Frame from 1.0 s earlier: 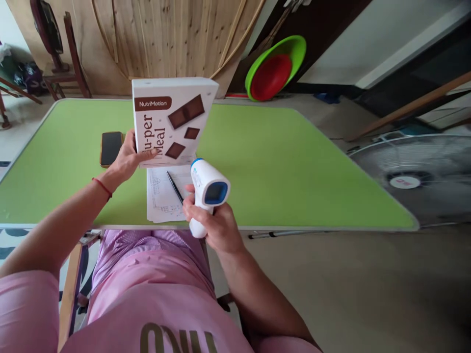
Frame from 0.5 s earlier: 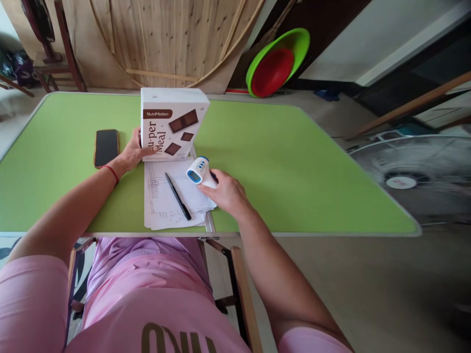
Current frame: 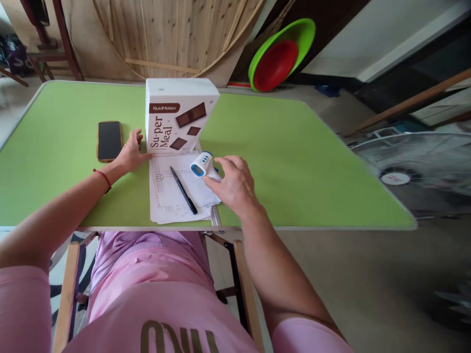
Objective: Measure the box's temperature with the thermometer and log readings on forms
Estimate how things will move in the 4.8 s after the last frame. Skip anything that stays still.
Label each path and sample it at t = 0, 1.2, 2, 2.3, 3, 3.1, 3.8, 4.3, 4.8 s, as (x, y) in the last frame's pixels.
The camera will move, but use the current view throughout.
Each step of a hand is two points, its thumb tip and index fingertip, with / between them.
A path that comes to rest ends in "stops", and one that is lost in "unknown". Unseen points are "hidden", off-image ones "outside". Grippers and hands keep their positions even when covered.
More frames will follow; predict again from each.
black pen: (183, 190) (206, 192) (198, 200) stops
right hand: (202, 177)/(206, 168) (173, 198)/(173, 196) (170, 197)/(173, 200) (171, 197)/(174, 201) (171, 197)/(175, 201) (171, 197)/(175, 201) (172, 196)/(176, 201) stops

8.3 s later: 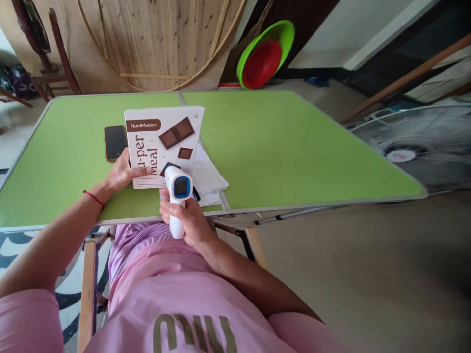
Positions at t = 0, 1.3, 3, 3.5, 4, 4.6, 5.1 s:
white NutriMotion Super Meal box: (163, 145) (169, 144) hidden (173, 119) stops
white and blue infrared thermometer: (177, 196) (178, 198) (222, 189) (212, 160) (208, 159) (210, 164) (210, 164)
black pen: (196, 194) (196, 194) (196, 194) (196, 194) (196, 194) (201, 172) (211, 172)
left hand: (155, 171)/(153, 154) (157, 181)/(153, 160) unknown
right hand: (160, 206)/(162, 195) (158, 221)/(167, 228) (200, 201)/(203, 207) (205, 174)/(210, 165) (201, 169)/(203, 161) (191, 174)/(188, 162) (182, 181)/(183, 181)

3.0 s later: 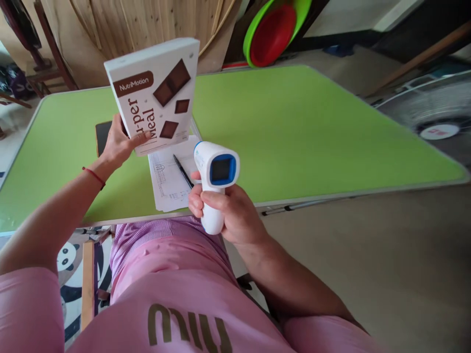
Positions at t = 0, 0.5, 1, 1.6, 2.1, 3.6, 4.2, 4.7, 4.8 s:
white and blue infrared thermometer: (215, 179) (211, 147) (207, 145) (205, 149) stops
black pen: (183, 172) (183, 172) (183, 172) (198, 162) (213, 161) (208, 171) stops
right hand: (196, 195)/(201, 202) (205, 164)/(211, 154) (201, 158)/(203, 149) (187, 164)/(185, 151) (177, 173)/(180, 173) (175, 180)/(177, 182) stops

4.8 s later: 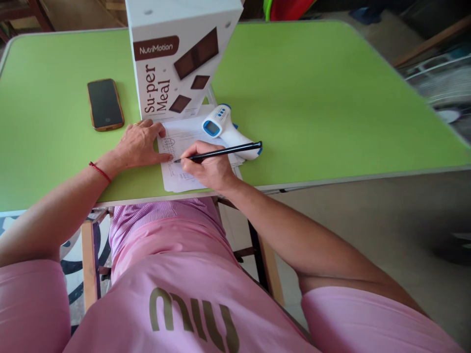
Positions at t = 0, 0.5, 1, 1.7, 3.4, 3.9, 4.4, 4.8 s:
white NutriMotion Super Meal box: (177, 60) (177, 60) (177, 60) (177, 60) (177, 60) (165, 56) (160, 30) hidden
white and blue infrared thermometer: (228, 131) (228, 131) (228, 131) (228, 131) (218, 122) (218, 124) (235, 148) (280, 212)
black pen: (219, 153) (219, 154) (221, 152) (219, 152) (189, 159) stops
right hand: (182, 161)/(184, 164) (182, 162)/(184, 165) (183, 161)/(186, 164) (182, 160)/(185, 163) (209, 132)/(206, 119) (211, 140)/(221, 136) unknown

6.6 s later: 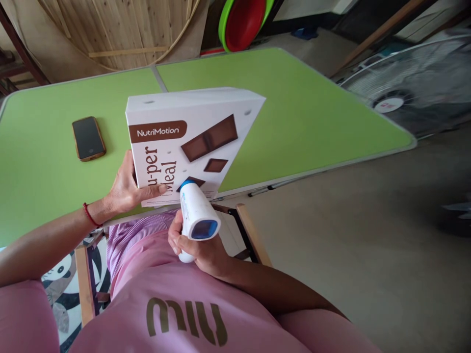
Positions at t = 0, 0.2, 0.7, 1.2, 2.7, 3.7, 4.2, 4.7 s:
white NutriMotion Super Meal box: (188, 147) (187, 146) (125, 92) hidden (130, 108) stops
white and blue infrared thermometer: (197, 217) (197, 216) (223, 169) (198, 134) (196, 148) stops
black pen: (170, 176) (170, 176) (170, 176) (170, 176) (206, 170) (195, 176) stops
left hand: (170, 192)/(158, 162) (171, 192)/(159, 161) (133, 146)/(113, 122) unknown
right hand: (172, 245)/(181, 239) (170, 242)/(178, 233) (190, 202)/(200, 197) (195, 150)/(204, 132) (170, 167)/(163, 174) (160, 184)/(164, 187) stops

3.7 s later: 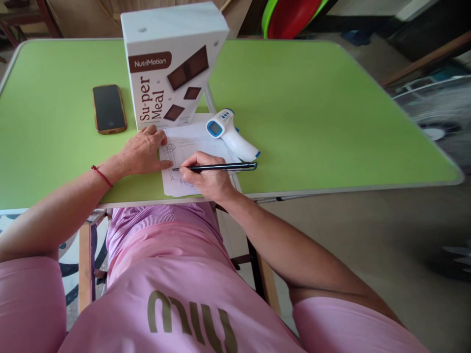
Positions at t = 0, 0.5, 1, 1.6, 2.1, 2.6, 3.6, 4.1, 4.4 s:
left hand: (167, 165)/(164, 146) (165, 165)/(163, 145) (166, 164)/(163, 145) (165, 164)/(163, 145) (166, 164)/(163, 145) (165, 164)/(163, 145) (166, 164)/(163, 146) (166, 161)/(164, 146) (157, 106)/(145, 106)
right hand: (179, 169)/(182, 172) (181, 170)/(184, 174) (181, 170)/(184, 173) (183, 169)/(185, 172) (184, 170)/(186, 173) (185, 168)/(189, 172) (184, 168)/(187, 171) (187, 161)/(188, 164) (196, 148)/(186, 146)

